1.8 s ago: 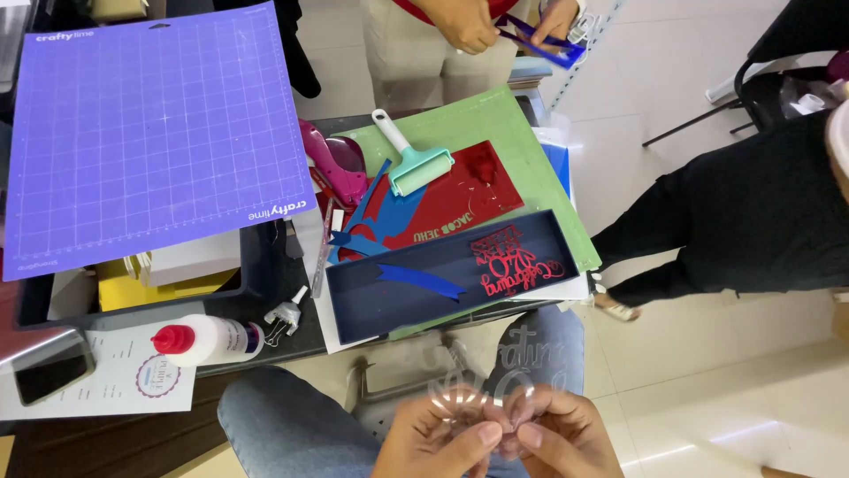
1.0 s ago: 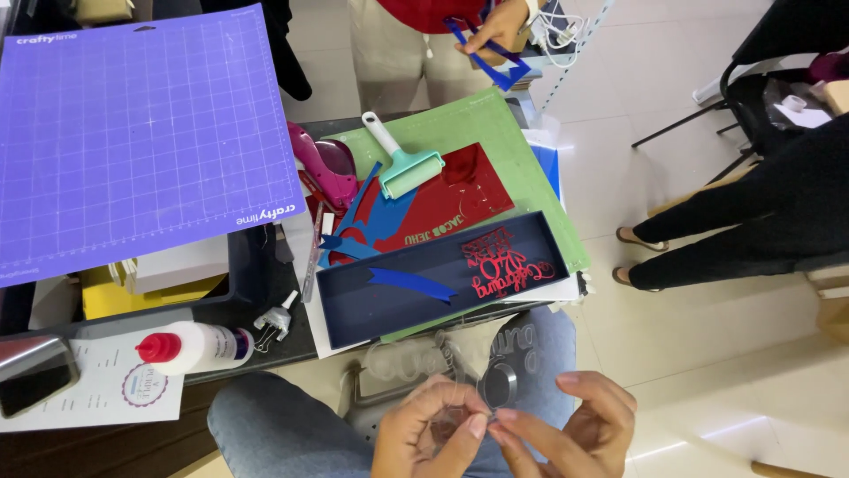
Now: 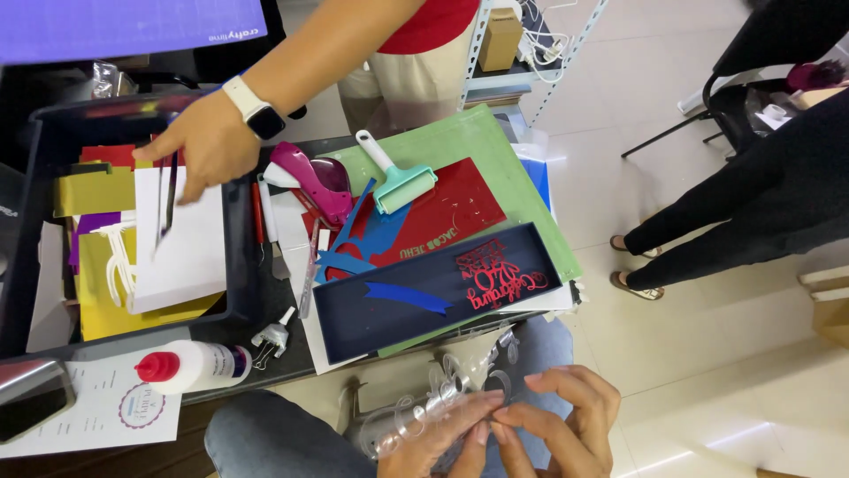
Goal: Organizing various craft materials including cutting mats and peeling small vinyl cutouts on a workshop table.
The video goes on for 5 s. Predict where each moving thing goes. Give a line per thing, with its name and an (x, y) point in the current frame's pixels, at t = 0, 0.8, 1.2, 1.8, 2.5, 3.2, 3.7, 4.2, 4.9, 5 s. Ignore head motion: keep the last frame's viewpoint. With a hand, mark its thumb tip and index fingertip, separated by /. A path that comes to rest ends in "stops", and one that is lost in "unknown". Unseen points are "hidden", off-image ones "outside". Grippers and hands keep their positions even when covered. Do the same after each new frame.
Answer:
clear plastic lettering cutout: (451, 396) (456, 370) (460, 381) (460, 393) (438, 411) (436, 417) (437, 409) (446, 408) (437, 412) (437, 412)
left hand: (480, 422)/(499, 403) (478, 417)/(482, 378) (489, 430)/(491, 415) (485, 436)/(487, 421) (484, 444)/(478, 416) (468, 431)/(477, 427) (464, 435)/(474, 437) (484, 438)/(487, 429) (480, 431)/(490, 421) (486, 428)/(489, 417)
right hand: (499, 412)/(497, 413) (553, 399)/(553, 399) (504, 411)/(508, 406) (498, 421)/(491, 413) (489, 417)/(484, 413) (485, 426)/(476, 418) (542, 456)/(531, 389) (484, 454)/(487, 445) (504, 440)/(485, 441) (503, 433)/(482, 439)

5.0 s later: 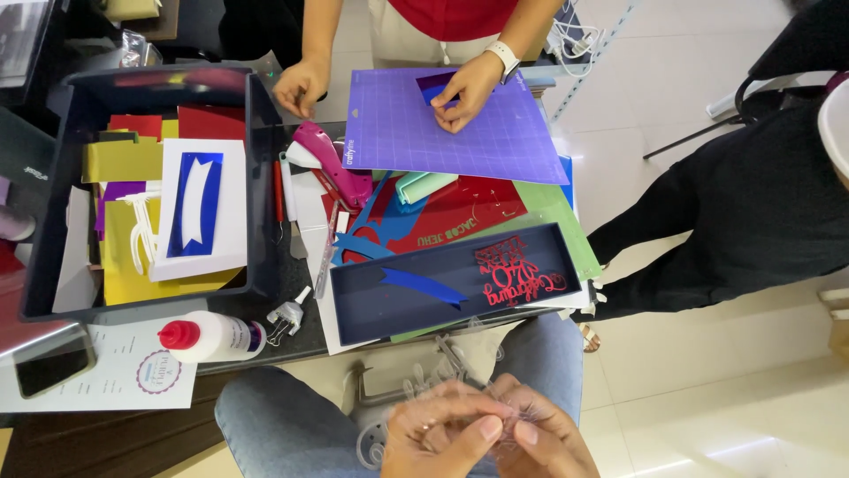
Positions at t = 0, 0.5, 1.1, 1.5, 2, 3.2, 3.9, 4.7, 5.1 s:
left hand: (502, 418)/(506, 407) (504, 418)/(506, 409) (497, 416)/(501, 390) (491, 411)/(495, 388) (486, 421)/(495, 392) (499, 430)/(495, 397) (486, 413)/(482, 383) (486, 409)/(482, 376) (483, 402)/(485, 388)
right hand: (520, 424)/(498, 428) (506, 440)/(508, 426) (500, 418)/(505, 403) (514, 438)/(512, 437) (571, 427)/(591, 420) (523, 435)/(513, 438) (512, 432)/(500, 418) (514, 425)/(511, 431) (512, 421)/(507, 427)

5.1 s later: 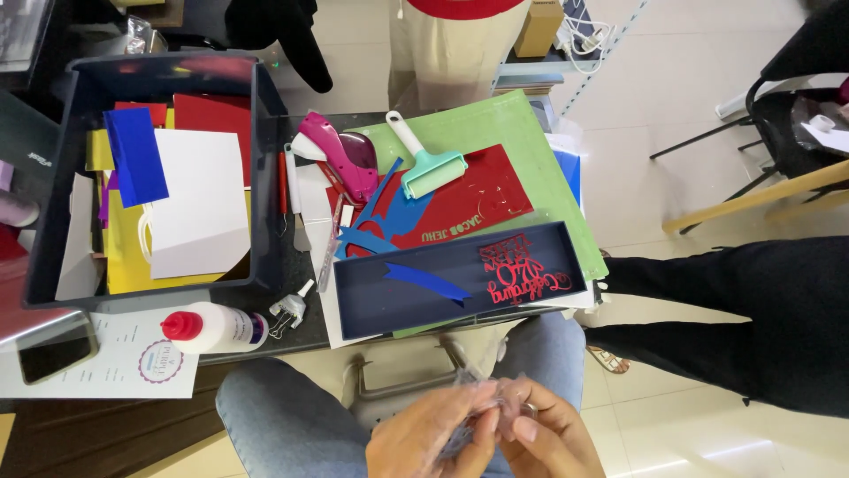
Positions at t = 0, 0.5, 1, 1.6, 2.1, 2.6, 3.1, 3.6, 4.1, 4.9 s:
clear plastic lettering cutout: (464, 405) (475, 401) (445, 399) (458, 418) (442, 400) (452, 384) (452, 392) (464, 407) (452, 391) (475, 405)
left hand: (487, 401)/(490, 386) (483, 394)/(492, 389) (502, 414)/(483, 370) (495, 418)/(488, 387) (490, 411)/(472, 368) (476, 401)/(481, 357) (489, 409)/(482, 367) (494, 398)/(493, 381) (482, 396)/(475, 359) (489, 398)/(484, 370)
right hand: (516, 420)/(510, 426) (493, 424)/(503, 415) (525, 411)/(518, 406) (512, 434)/(521, 436) (517, 417)/(508, 401) (509, 437)/(504, 413) (511, 421)/(506, 434) (503, 415)/(499, 417) (505, 428)/(491, 412) (509, 410)/(486, 411)

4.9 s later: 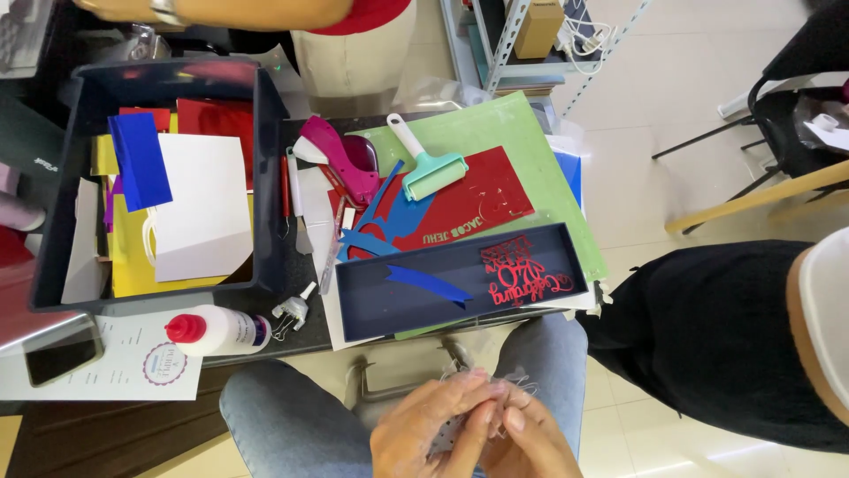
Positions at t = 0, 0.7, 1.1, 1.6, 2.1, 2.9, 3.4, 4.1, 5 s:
clear plastic lettering cutout: (475, 405) (470, 374) (473, 362) (472, 361) (469, 363) (476, 379) (482, 366) stops
left hand: (488, 397)/(484, 369) (481, 412)/(480, 371) (457, 396)/(471, 366) (485, 416)/(478, 371) (482, 412)/(472, 370) (486, 400)/(481, 377) (491, 417)/(481, 369) (484, 412)/(487, 402) (484, 412)/(489, 401)
right hand: (509, 410)/(487, 411) (506, 423)/(499, 414) (506, 435)/(489, 422) (507, 441)/(496, 433) (498, 431)/(491, 424) (496, 408)/(496, 423) (500, 415)/(500, 412) (508, 413)/(500, 417) (510, 415)/(503, 427)

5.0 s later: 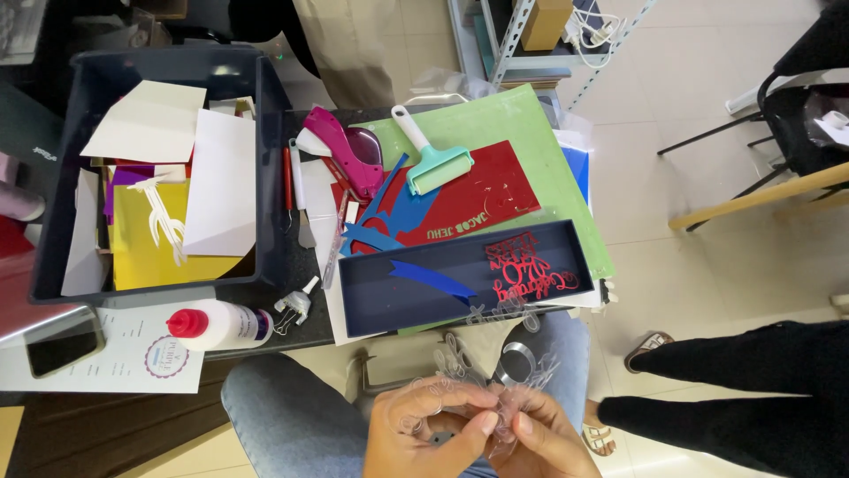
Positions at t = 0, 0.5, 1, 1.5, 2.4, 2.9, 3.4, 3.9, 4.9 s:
clear plastic lettering cutout: (487, 369) (484, 365) (491, 372) (489, 373) (490, 361) (496, 367) (496, 367) (500, 370) (502, 379)
left hand: (490, 414)/(495, 403) (492, 415)/(498, 404) (492, 417)/(500, 419) (494, 411)/(495, 414) (496, 410)/(492, 394) (497, 419)/(495, 405) (495, 412)/(493, 403) (496, 413)/(498, 398) (501, 414)/(503, 400)
right hand: (515, 416)/(508, 428) (523, 414)/(504, 393) (515, 404)/(504, 421) (509, 412)/(507, 404) (524, 434)/(513, 408) (522, 426)/(512, 419) (515, 413)/(500, 422) (496, 428)/(508, 419) (520, 420)/(514, 415)

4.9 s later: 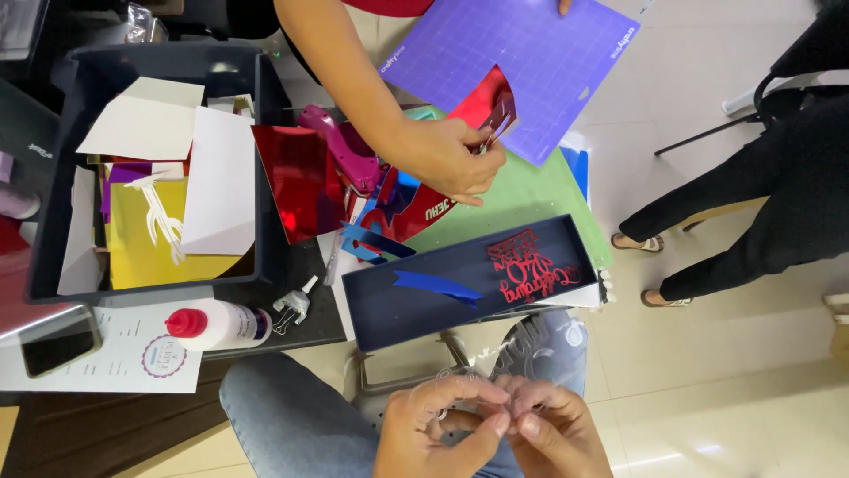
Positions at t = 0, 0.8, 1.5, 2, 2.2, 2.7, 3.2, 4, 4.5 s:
left hand: (503, 414)/(505, 400) (492, 408)/(492, 401) (502, 414)/(499, 408) (504, 412)/(503, 404) (499, 413)/(496, 400) (500, 416)/(496, 401) (505, 430)/(504, 413) (501, 424)/(497, 408) (480, 410)/(484, 396)
right hand: (522, 420)/(516, 414) (495, 425)/(507, 418) (507, 424)/(515, 423) (496, 428)/(514, 422) (502, 431)/(510, 416) (536, 435)/(542, 444) (523, 435)/(528, 418) (520, 430)/(521, 426) (562, 440)/(574, 469)

